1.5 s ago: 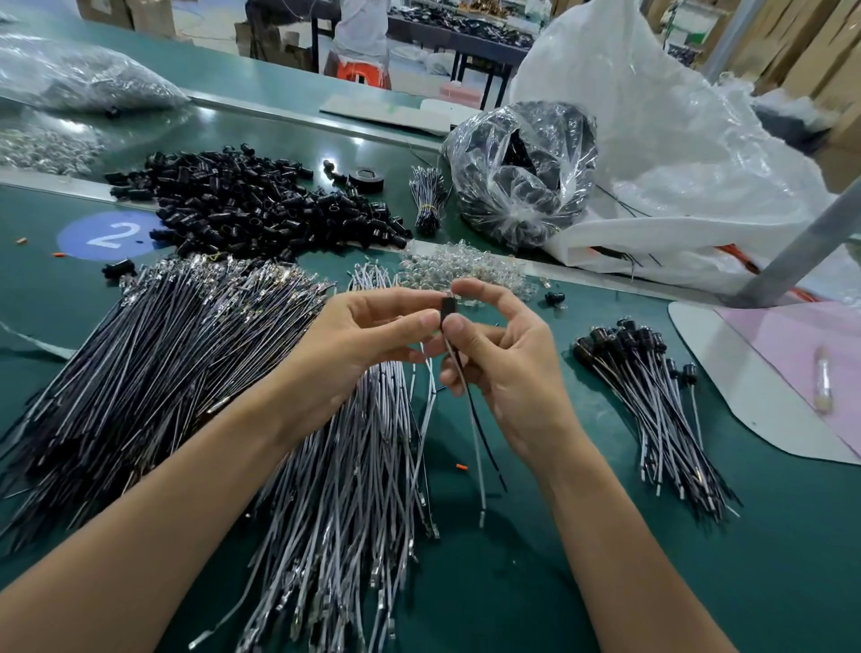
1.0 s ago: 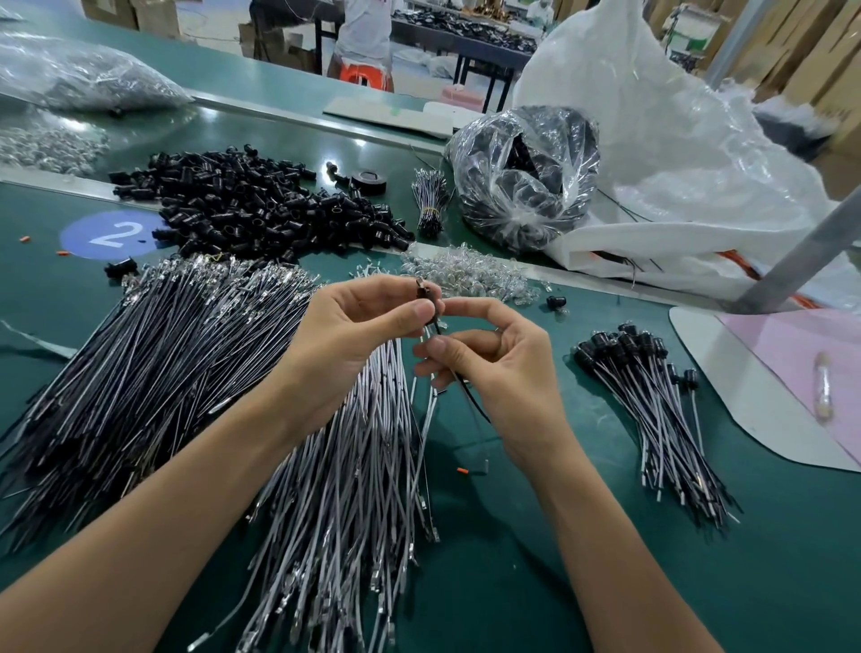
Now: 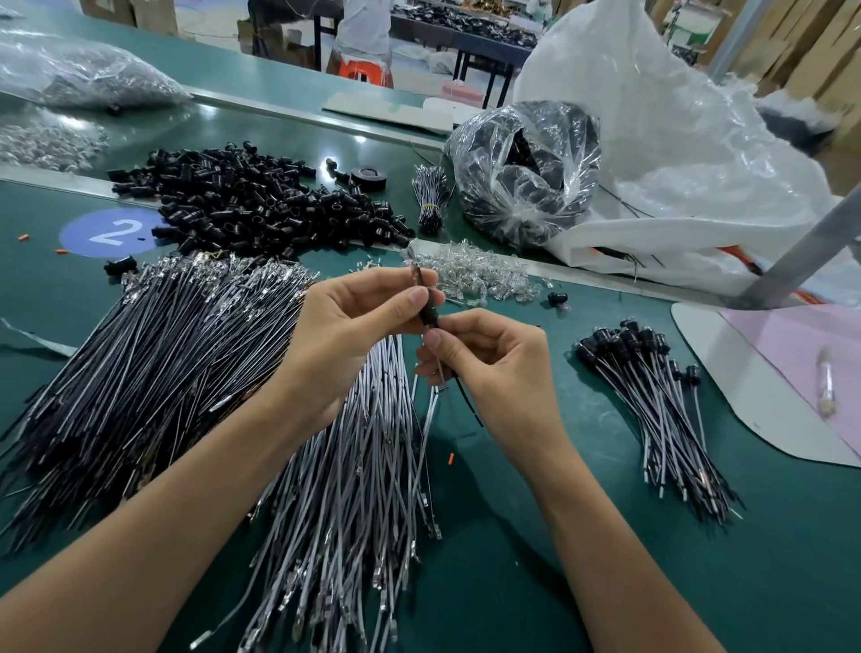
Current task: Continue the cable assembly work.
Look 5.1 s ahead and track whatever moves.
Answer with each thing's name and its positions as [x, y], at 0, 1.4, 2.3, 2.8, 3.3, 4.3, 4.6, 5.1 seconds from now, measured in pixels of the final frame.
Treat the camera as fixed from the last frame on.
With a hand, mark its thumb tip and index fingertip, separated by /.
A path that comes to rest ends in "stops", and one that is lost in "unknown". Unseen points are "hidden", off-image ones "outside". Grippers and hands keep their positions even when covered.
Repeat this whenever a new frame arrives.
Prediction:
black socket with two wires: [428, 314] [420, 311] [418, 312] [419, 309] [433, 315] [432, 291] [437, 293] [437, 308]
left hand: [421, 298]/[435, 278] [405, 284]/[406, 274] [408, 290]/[412, 286] [408, 285]/[414, 284] [425, 295]/[420, 301] [448, 303]/[449, 267] [450, 311]/[452, 280] [436, 300]/[433, 281]
right hand: [422, 336]/[426, 330] [425, 341]/[432, 345] [417, 334]/[420, 330] [418, 330]/[417, 325] [429, 331]/[427, 318] [434, 325]/[437, 329] stops

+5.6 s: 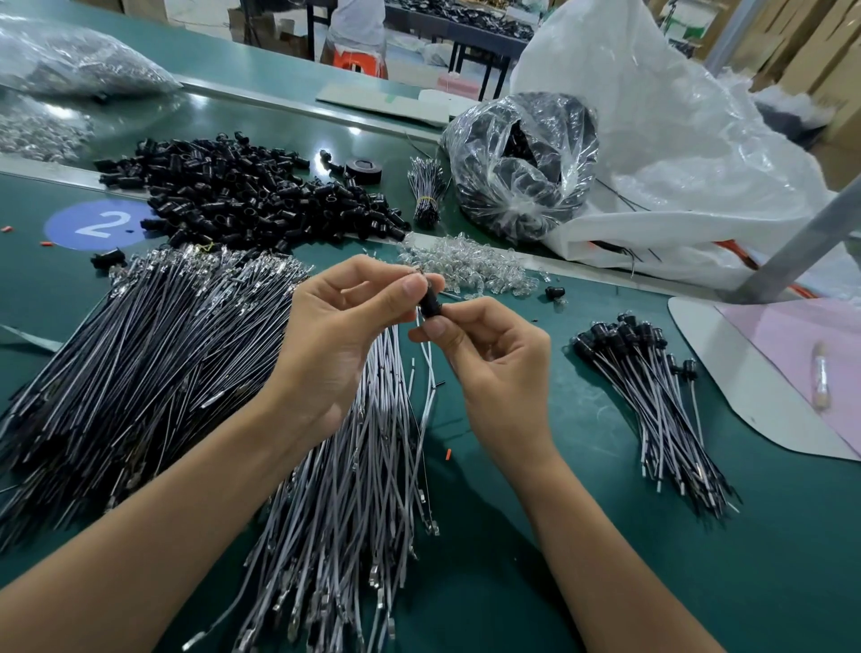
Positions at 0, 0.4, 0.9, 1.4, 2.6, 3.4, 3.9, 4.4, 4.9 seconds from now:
black socket with two wires: [429, 303] [431, 304] [431, 308] [431, 301] [388, 251] [417, 308] [430, 322] [435, 332] [437, 348]
left hand: [439, 296]/[420, 284] [418, 298]/[430, 281] [432, 309]/[412, 297] [456, 325]/[452, 282] [403, 262]/[414, 238] [429, 326]/[418, 310] [431, 344]/[438, 318] [432, 349]/[442, 325] [442, 367]/[452, 339]
right hand: [421, 318]/[429, 314] [426, 319]/[435, 311] [426, 321]/[430, 307] [432, 321]/[431, 320] [409, 311]/[408, 326] [489, 299]/[477, 296] [459, 320]/[444, 311] [452, 333]/[454, 322] [456, 353]/[456, 342]

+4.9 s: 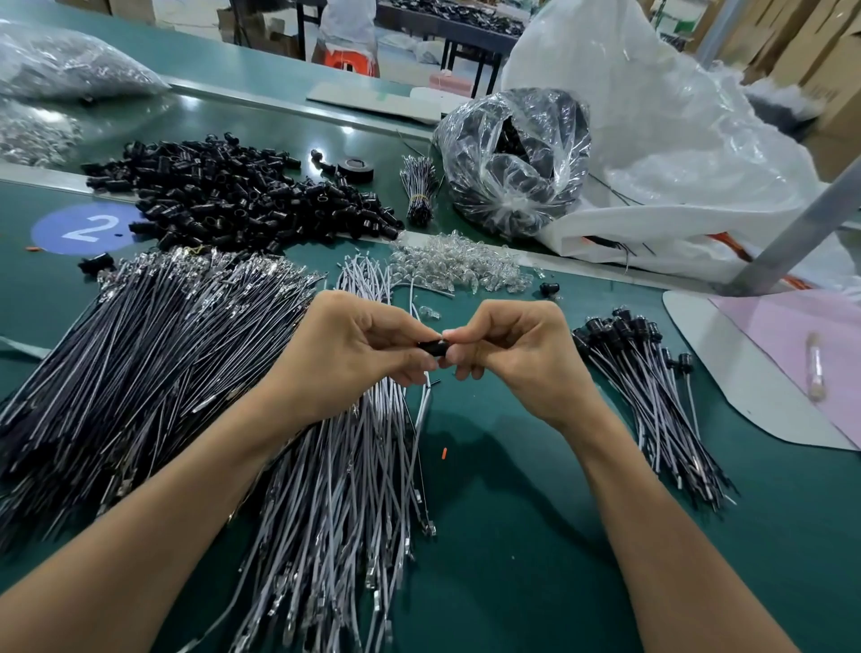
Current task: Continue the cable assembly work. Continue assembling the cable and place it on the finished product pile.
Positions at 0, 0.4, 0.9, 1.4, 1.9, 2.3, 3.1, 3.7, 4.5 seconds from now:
black socket with two wires: [432, 347] [440, 328] [719, 322] hidden hidden hidden hidden hidden hidden
grey wire with metal terminal: hidden hidden hidden hidden hidden hidden [408, 378] [428, 340] [433, 303]
left hand: [437, 367]/[446, 338] [449, 358]/[433, 309] [332, 251]/[349, 258] [328, 337]/[315, 325] [339, 345]/[319, 353] [316, 332]/[307, 352] [329, 330]/[307, 353] [277, 306]/[281, 311] [254, 155]/[265, 161]
right hand: [451, 352]/[451, 341] [446, 322]/[438, 304] [696, 285]/[683, 302] [509, 267]/[501, 263] [448, 315]/[437, 319] [409, 334]/[411, 355] [390, 351]/[396, 372] [418, 324]/[406, 322] [423, 306]/[413, 309]

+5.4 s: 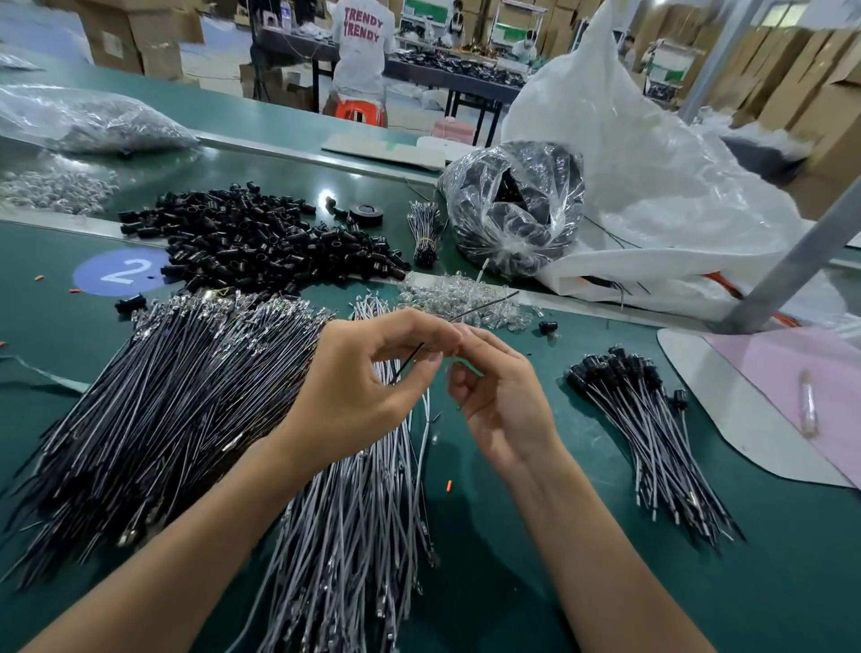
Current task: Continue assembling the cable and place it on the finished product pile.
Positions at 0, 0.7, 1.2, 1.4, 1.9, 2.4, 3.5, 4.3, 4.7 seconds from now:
grey wire with metal terminal: [460, 331] [494, 323] [475, 329] [480, 328] [471, 333] [465, 334] [466, 334] [449, 335] [445, 338]
black wire with metal terminal: [447, 323] [487, 319] [471, 322] [477, 326] [464, 335] [459, 341] [460, 343] [446, 345] hidden
black plastic socket: hidden hidden hidden [411, 253] [393, 317] [399, 320] [397, 319] [427, 340] [434, 342]
left hand: [438, 358]/[455, 337] [423, 285]/[426, 288] [386, 269]/[400, 271] [409, 256]/[414, 248] [398, 332]/[391, 309] [401, 334]/[401, 304] [398, 332]/[398, 306] [429, 352]/[428, 329] [430, 358]/[434, 333]
right hand: [450, 337]/[441, 332] [497, 331]/[493, 337] [476, 338]/[477, 343] [481, 335]/[479, 341] [477, 341]/[475, 339] [472, 341]/[470, 339] [467, 340]/[467, 339] [449, 346]/[448, 349] [445, 347]/[448, 344]

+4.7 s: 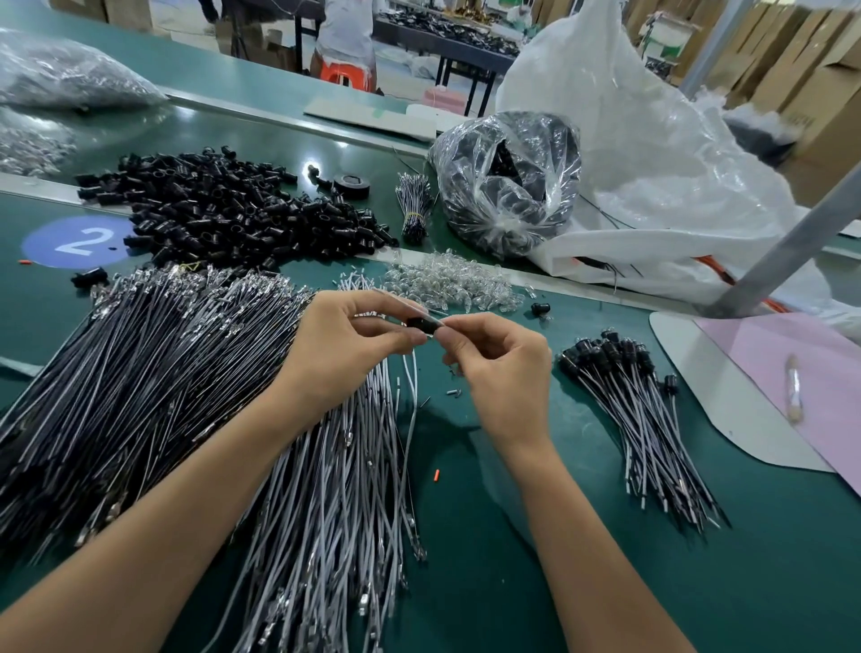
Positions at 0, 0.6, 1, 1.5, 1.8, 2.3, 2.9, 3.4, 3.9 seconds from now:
grey wire with metal terminal: [436, 320] [434, 321] [397, 339] [449, 310] [440, 320] [439, 322] [436, 326] [425, 308] [415, 291]
black wire with metal terminal: hidden hidden hidden [449, 335] [440, 324] [439, 326] [433, 330] [424, 312] [415, 293]
black plastic socket: [424, 324] [424, 325] [419, 324] [387, 296] [382, 291] [389, 292] [415, 313] [427, 328] [491, 301]
left hand: [419, 341]/[425, 315] [416, 318]/[426, 306] [420, 319]/[417, 316] [372, 294]/[370, 287] [370, 290]/[368, 284] [374, 290]/[373, 281] [403, 309]/[411, 295] [420, 321]/[421, 314] [347, 277]/[350, 271]
right hand: [436, 330]/[439, 327] [429, 333]/[439, 328] [419, 346]/[422, 343] [450, 322]/[460, 319] [443, 330]/[453, 332] [443, 329]/[452, 333] [437, 333]/[441, 339] [415, 336]/[424, 318] [481, 310]/[486, 301]

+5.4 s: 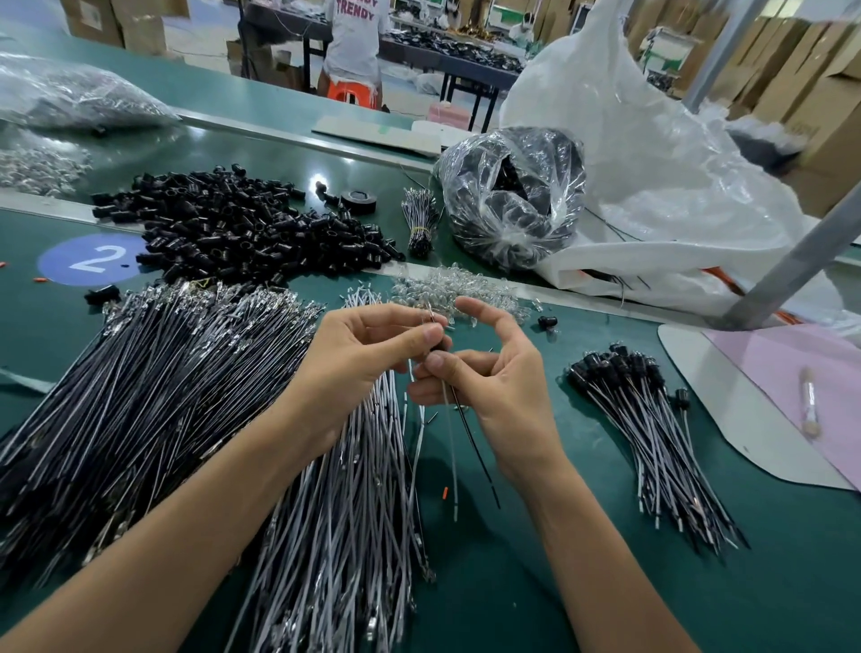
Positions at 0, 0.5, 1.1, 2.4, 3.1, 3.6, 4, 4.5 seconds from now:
grey wire with metal terminal: [449, 417] [439, 415] [437, 411] [442, 430] [442, 428] [446, 428] [446, 419] [437, 405]
black wire with metal terminal: [465, 424] [458, 411] [444, 381] [453, 403] [457, 401] hidden hidden hidden
black plastic socket: [439, 343] [428, 336] [426, 334] [427, 340] [429, 338] [440, 324] [441, 317] [436, 309]
left hand: [442, 331]/[449, 327] [423, 319]/[436, 311] [427, 316]/[435, 304] [434, 324]/[432, 316] [428, 321]/[432, 316] [452, 344]/[449, 316] [450, 343]/[457, 313] [445, 328]/[449, 305]
right hand: [427, 355]/[453, 303] [428, 354]/[434, 309] [429, 355]/[430, 309] [419, 361]/[416, 357] [421, 357]/[417, 347] [432, 350]/[425, 353] [430, 343]/[434, 354] [421, 345]/[426, 365]

